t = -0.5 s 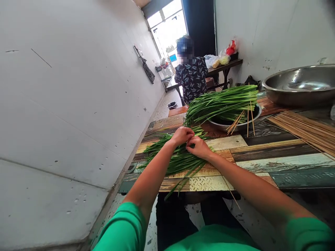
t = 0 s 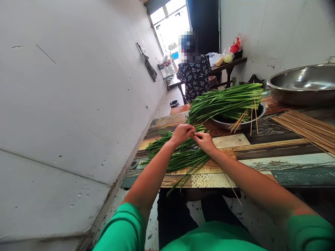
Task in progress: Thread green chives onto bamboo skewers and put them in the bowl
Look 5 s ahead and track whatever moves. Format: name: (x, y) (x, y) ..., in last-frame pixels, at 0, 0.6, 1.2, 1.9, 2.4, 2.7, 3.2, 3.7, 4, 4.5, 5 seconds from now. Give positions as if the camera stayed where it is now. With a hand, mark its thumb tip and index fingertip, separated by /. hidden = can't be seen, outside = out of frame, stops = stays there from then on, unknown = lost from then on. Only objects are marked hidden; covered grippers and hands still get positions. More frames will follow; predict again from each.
single green chive stalk: (192, 135) (189, 135) (190, 136) (190, 139) (189, 139) (187, 140) (188, 137) (162, 113) (179, 125) hidden hidden
left hand: (193, 131)/(195, 133) (190, 127)/(189, 133) (192, 132)/(193, 135) (191, 133)/(191, 136) (193, 135)/(193, 135) (185, 132)/(185, 137) (166, 176)/(163, 174) (189, 175)/(181, 171) (174, 166)/(172, 165) (208, 137)/(210, 132) (204, 136)/(207, 135)
right hand: (191, 136)/(193, 141) (191, 137)/(190, 139) (190, 137)/(191, 140) (189, 139)/(190, 142) (189, 139)/(190, 141) (189, 140)/(189, 141) (190, 134)/(192, 133) (163, 107)/(164, 106) (180, 118)/(183, 120) (208, 140)/(205, 138) (213, 155)/(217, 152)

